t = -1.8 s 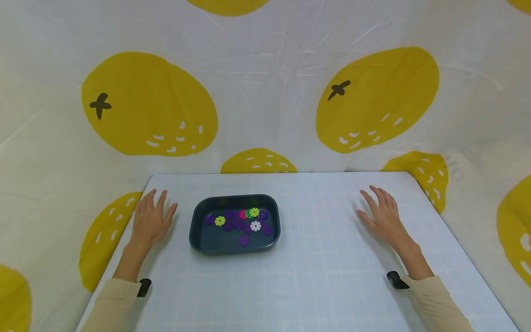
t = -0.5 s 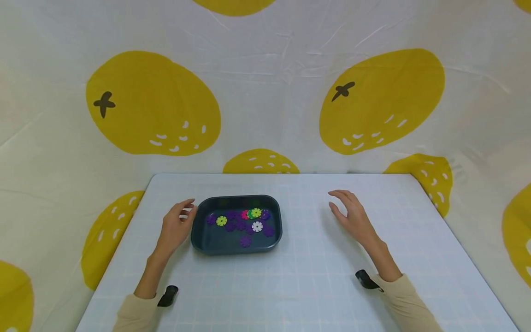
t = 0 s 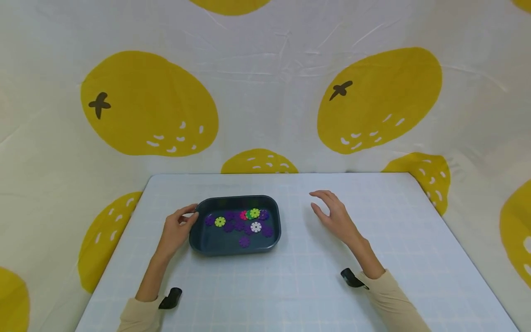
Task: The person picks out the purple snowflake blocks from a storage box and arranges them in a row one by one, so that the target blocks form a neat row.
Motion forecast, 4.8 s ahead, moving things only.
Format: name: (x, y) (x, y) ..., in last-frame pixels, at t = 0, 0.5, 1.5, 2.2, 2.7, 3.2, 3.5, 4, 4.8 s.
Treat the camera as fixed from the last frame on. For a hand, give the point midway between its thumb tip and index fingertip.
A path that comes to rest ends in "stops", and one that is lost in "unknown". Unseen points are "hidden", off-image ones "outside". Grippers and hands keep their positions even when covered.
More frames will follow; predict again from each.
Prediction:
purple snowflake block: (247, 228) (247, 228) (247, 228) (248, 227) (249, 226) (245, 219) (251, 210) (273, 199) (286, 199)
right hand: (311, 201) (291, 204) (252, 219) (243, 229) (243, 233) (243, 223) (251, 213) (276, 197) (288, 197)

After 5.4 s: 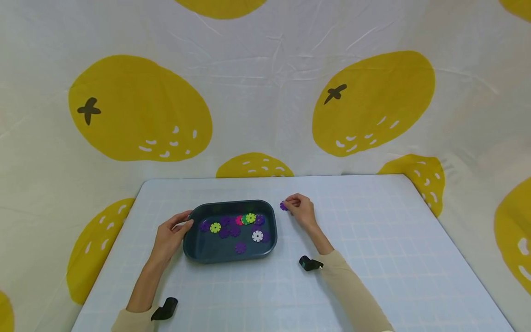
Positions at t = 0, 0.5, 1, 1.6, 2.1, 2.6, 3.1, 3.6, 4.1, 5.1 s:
purple snowflake block: (240, 248) (240, 248) (240, 248) (240, 248) (240, 248) (240, 248) (240, 248) (240, 248) (240, 248) (238, 236)
right hand: (284, 203) (282, 203) (282, 203) (281, 204) (282, 201) (264, 203) (242, 222) (231, 242) (234, 253) (233, 241)

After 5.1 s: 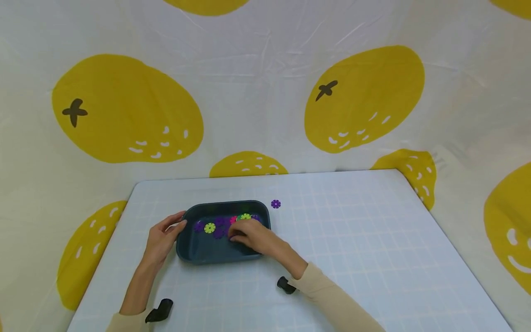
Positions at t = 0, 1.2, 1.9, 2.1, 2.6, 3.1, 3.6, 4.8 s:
purple snowflake block: (231, 236) (258, 203) (283, 199) (285, 201) (287, 204) (286, 203) (287, 203) hidden
right hand: (228, 241) (262, 200) (286, 198) (288, 199) (288, 202) (287, 201) (287, 201) (257, 202)

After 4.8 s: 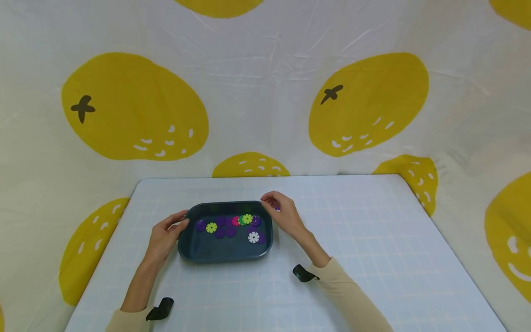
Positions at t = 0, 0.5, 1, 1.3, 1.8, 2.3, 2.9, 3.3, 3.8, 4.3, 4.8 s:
purple snowflake block: (250, 229) (250, 229) (250, 229) (250, 229) (249, 230) (249, 230) (246, 227) (246, 222) (258, 211) (277, 204) (293, 199)
right hand: (260, 203) (247, 217) (245, 226) (246, 232) (245, 233) (245, 234) (243, 230) (244, 224) (259, 209) (278, 202) (294, 200)

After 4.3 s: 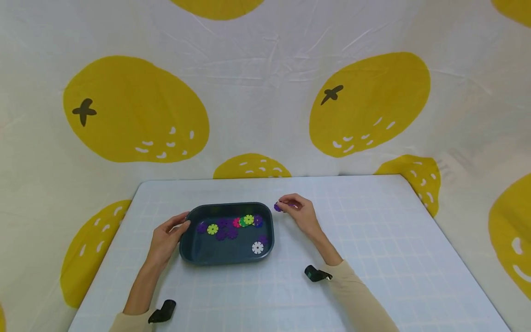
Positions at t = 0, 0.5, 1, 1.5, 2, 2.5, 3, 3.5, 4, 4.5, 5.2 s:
purple snowflake block: (278, 206) (294, 200) (301, 204) stops
right hand: (279, 204) (295, 201) (303, 203) (303, 203) (303, 203) (304, 202) (289, 200) (267, 203) (250, 215) (248, 220) (249, 223)

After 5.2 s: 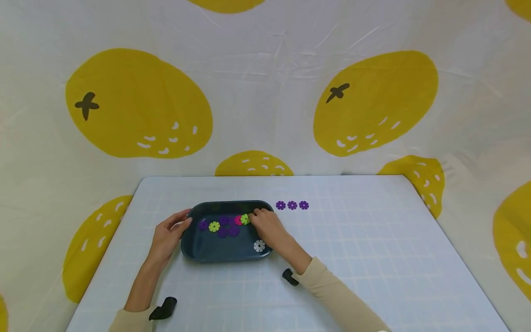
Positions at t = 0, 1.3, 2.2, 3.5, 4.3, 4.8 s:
purple snowflake block: hidden (250, 218) (286, 200) (316, 204) stops
right hand: (251, 221) (248, 218) (287, 200) (317, 202) stops

